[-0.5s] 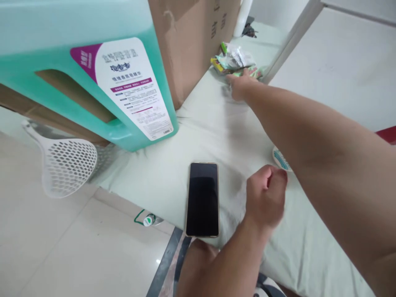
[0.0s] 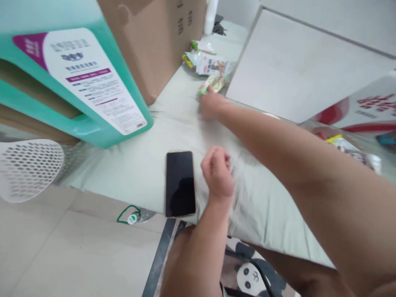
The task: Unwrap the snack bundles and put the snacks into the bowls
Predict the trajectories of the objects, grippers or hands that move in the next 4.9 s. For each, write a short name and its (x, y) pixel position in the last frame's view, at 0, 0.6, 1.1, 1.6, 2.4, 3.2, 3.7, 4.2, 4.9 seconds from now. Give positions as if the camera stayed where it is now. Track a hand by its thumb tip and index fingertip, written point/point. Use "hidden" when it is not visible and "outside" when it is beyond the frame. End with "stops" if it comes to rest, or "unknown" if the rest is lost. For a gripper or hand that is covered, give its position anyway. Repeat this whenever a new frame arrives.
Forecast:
bundle of red, green and yellow snack bars: (225, 103) (245, 168) (347, 230) (371, 225) (388, 227) (395, 245) (378, 237) (346, 226) (344, 230)
left hand: (222, 148)/(228, 164) (274, 208)/(287, 235) (279, 170)/(278, 172) (337, 198)/(316, 194) (329, 188)/(315, 193) (312, 186)/(313, 191) (322, 211)/(304, 185) (301, 230)/(304, 215) (296, 231)/(308, 211)

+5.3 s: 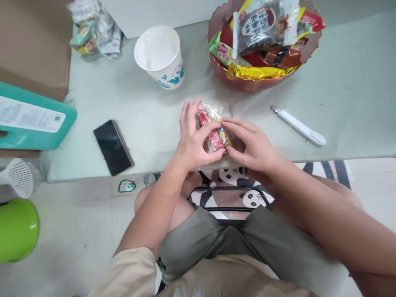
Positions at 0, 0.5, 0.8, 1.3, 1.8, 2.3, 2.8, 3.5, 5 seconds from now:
bundle of red, green and yellow snack bars: (213, 129) (220, 131) (225, 130) (224, 128) (222, 127) (220, 128) (220, 126) (224, 127) (222, 129)
white utility knife: (299, 126) (299, 126) (286, 117) (252, 132) (269, 114) (248, 132) (243, 152) (247, 175) (279, 104)
left hand: (221, 150)/(218, 129) (230, 155)/(220, 117) (232, 149)/(226, 118) (229, 143)/(220, 111) (231, 142)/(222, 112) (229, 141)/(222, 112) (230, 141)/(223, 112) (227, 135)/(223, 113) (219, 129)/(219, 124)
right hand: (227, 148)/(217, 126) (277, 118)/(284, 105) (278, 123)/(286, 122) (240, 111)/(240, 110) (241, 103)/(248, 106) (231, 126)/(234, 118) (230, 143)/(233, 137) (236, 160)/(234, 153) (234, 135)/(225, 129)

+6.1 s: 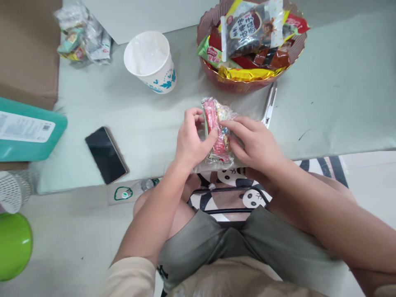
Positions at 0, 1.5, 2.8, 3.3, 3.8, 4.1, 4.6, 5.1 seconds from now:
bundle of red, green and yellow snack bars: (217, 132) (212, 130) (207, 129) (234, 128) (229, 142) (238, 132) (229, 124) (210, 137)
clear plastic wrap: hidden (229, 114) (214, 105) (205, 124) (188, 121) (191, 110) (203, 105) (205, 107)
left hand: (216, 130)/(204, 115) (204, 125)/(201, 119) (183, 111)/(185, 125) (185, 113)/(193, 125) (149, 95)/(158, 105) (142, 98)/(148, 104) (173, 104)/(178, 112) (180, 114)/(183, 120)
right hand: (231, 136)/(218, 124) (246, 134)/(242, 136) (228, 139)/(226, 133) (214, 135)/(228, 121) (219, 154)/(219, 131) (226, 144)/(227, 123) (215, 128)/(221, 115) (193, 155)/(204, 132)

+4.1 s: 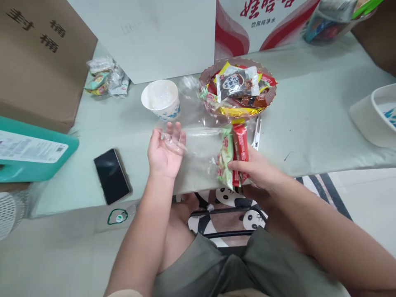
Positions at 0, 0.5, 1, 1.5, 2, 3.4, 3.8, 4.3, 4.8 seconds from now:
bundle of red, green and yellow snack bars: (234, 155) (228, 148) (213, 159) (247, 151) outside (241, 71) stops
clear plastic wrap: (195, 136) (205, 133) (207, 135) (192, 133) (204, 134) (202, 139) (203, 140) (206, 144) (202, 178)
left hand: (156, 128)/(161, 133) (181, 132)/(184, 138) (185, 139)/(188, 145) (159, 134)/(160, 138) (162, 132)/(160, 138) (165, 133)/(163, 138) (163, 133)/(162, 138) (165, 131)/(162, 137) (176, 135)/(171, 145)
right hand: (225, 165)/(225, 147) (216, 152)/(220, 140) (197, 174)/(205, 154) (228, 159)/(229, 153) (265, 41)/(274, 8) (249, 38)/(251, 66) (230, 73)/(235, 69) (218, 63)/(221, 53) (225, 166)/(220, 159)

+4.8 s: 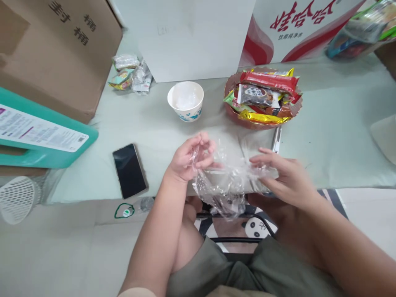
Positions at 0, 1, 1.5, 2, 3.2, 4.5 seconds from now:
clear plastic wrap: (226, 180) (232, 160) (237, 171) (236, 165) (239, 155) (238, 145)
left hand: (203, 135)/(199, 144) (176, 124)/(183, 132) (212, 141)/(211, 133) (190, 123)/(193, 128) (208, 143)/(203, 137) (209, 132)/(198, 133)
right hand: (251, 170)/(245, 163) (280, 151)/(276, 164) (263, 156)/(258, 150) (273, 149)/(272, 162) (281, 147)/(280, 148) (269, 156)/(276, 157)

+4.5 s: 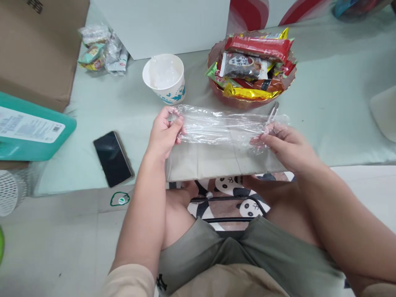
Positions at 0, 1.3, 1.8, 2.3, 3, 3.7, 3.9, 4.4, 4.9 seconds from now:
clear plastic wrap: (222, 127) (202, 167) (210, 165) (222, 157) (250, 141) (237, 142) (234, 149) (232, 140) (226, 149)
left hand: (190, 115)/(179, 116) (190, 128)/(183, 108) (200, 128)/(199, 108) (216, 137)/(215, 128) (232, 161)/(234, 141) (230, 143)/(232, 127) (234, 160)/(234, 124) (234, 151)/(236, 118) (233, 155)/(237, 147)
right hand: (254, 138)/(262, 139) (249, 153)/(242, 146) (219, 207)/(204, 201) (227, 185)/(219, 168) (273, 133)/(259, 108) (235, 167)/(238, 124) (242, 155)/(245, 115) (244, 151)/(242, 116) (231, 160)/(226, 126)

